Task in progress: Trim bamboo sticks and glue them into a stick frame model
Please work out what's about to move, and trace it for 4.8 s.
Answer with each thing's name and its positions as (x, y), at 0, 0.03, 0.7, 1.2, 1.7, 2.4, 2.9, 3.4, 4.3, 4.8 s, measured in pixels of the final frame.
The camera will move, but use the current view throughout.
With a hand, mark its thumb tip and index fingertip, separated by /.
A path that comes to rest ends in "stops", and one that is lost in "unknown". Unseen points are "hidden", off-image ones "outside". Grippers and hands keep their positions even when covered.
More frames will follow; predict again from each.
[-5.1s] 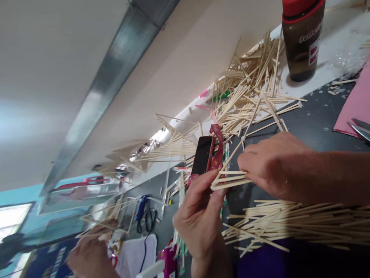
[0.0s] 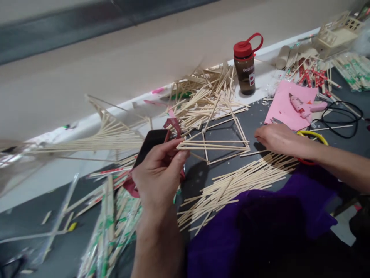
right hand: (263, 139)/(258, 142) (261, 139)/(257, 142) (249, 143)/(245, 143) (248, 143)/(244, 147) (249, 145)/(246, 147) (249, 145)/(245, 145) (249, 146)/(245, 144) (250, 147)/(245, 144) (250, 146)/(242, 135) (251, 147)/(242, 137)

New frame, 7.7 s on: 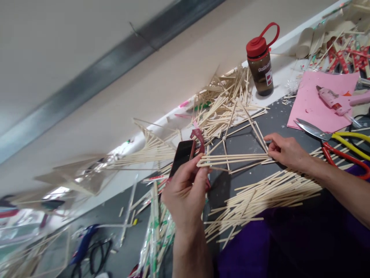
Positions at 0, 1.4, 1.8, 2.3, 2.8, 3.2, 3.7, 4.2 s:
left hand: (204, 166)/(201, 155) (201, 171)/(198, 162) (201, 172)/(197, 162) (201, 168)/(199, 160) (203, 166)/(195, 157) (203, 164)/(197, 156) (204, 163)/(197, 155) (207, 165)/(196, 153)

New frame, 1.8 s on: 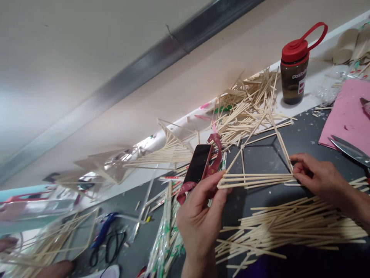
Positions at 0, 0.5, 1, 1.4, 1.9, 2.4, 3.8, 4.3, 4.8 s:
single bamboo stick: (257, 175) (256, 175) (253, 172) (253, 171) (252, 170) (252, 166) (253, 166) stops
left hand: (222, 187)/(219, 174) (223, 184)/(221, 172) (224, 180)/(217, 169) (225, 178)/(219, 168) (227, 177)/(219, 167) (229, 180)/(218, 164) (293, 171)/(283, 168) (292, 170)/(286, 169) (290, 170)/(286, 170)
right hand: (297, 172)/(289, 161) (297, 172)/(288, 162) (297, 169)/(287, 157) (298, 169)/(287, 156) (297, 167)/(287, 155) (297, 168)/(286, 155) (296, 166)/(285, 152) (299, 165)/(288, 152) (300, 162)/(292, 152)

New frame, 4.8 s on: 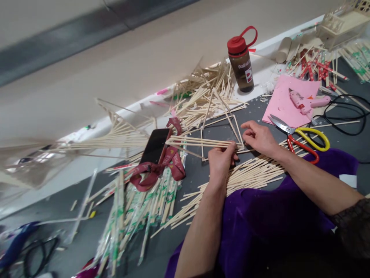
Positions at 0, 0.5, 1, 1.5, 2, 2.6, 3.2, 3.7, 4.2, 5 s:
pink hot glue gun: (303, 103) (303, 103) (303, 103) (303, 103) (302, 103) (332, 64) (268, 133) (264, 137) stops
right hand: (245, 137)/(240, 130) (245, 134)/(240, 127) (293, 127)/(289, 128) (319, 105)/(316, 96) (314, 104)/(308, 99) (342, 77)/(320, 85) (269, 146)/(268, 149) (265, 146)/(269, 154) (264, 147)/(275, 154) (264, 148)/(272, 155)

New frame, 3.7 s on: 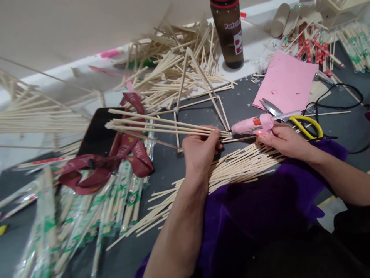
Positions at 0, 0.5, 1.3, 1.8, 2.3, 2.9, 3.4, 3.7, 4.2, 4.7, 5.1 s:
pink hot glue gun: (257, 124) (255, 125) (254, 125) (254, 125) (254, 125) (254, 125) (253, 125) (253, 126) (270, 107) (302, 80) (299, 79)
right hand: (258, 136)/(261, 145) (257, 137)/(267, 145) (256, 137)/(264, 146) (256, 137)/(262, 144) (257, 137)/(261, 143) (257, 137)/(259, 142) (257, 137)/(258, 141) (257, 138)/(258, 142) (269, 124)/(268, 129) (305, 92)/(304, 71) (303, 92)/(300, 80)

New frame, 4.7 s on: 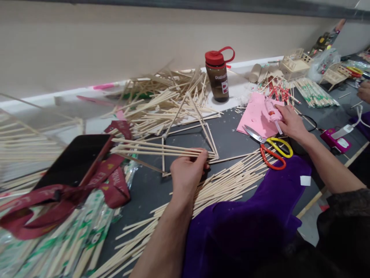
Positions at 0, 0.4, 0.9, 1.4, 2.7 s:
right hand: (276, 121)/(273, 107) (276, 120)/(273, 112) (273, 117)/(272, 110) (220, 144)/(214, 147) (219, 153)/(213, 154)

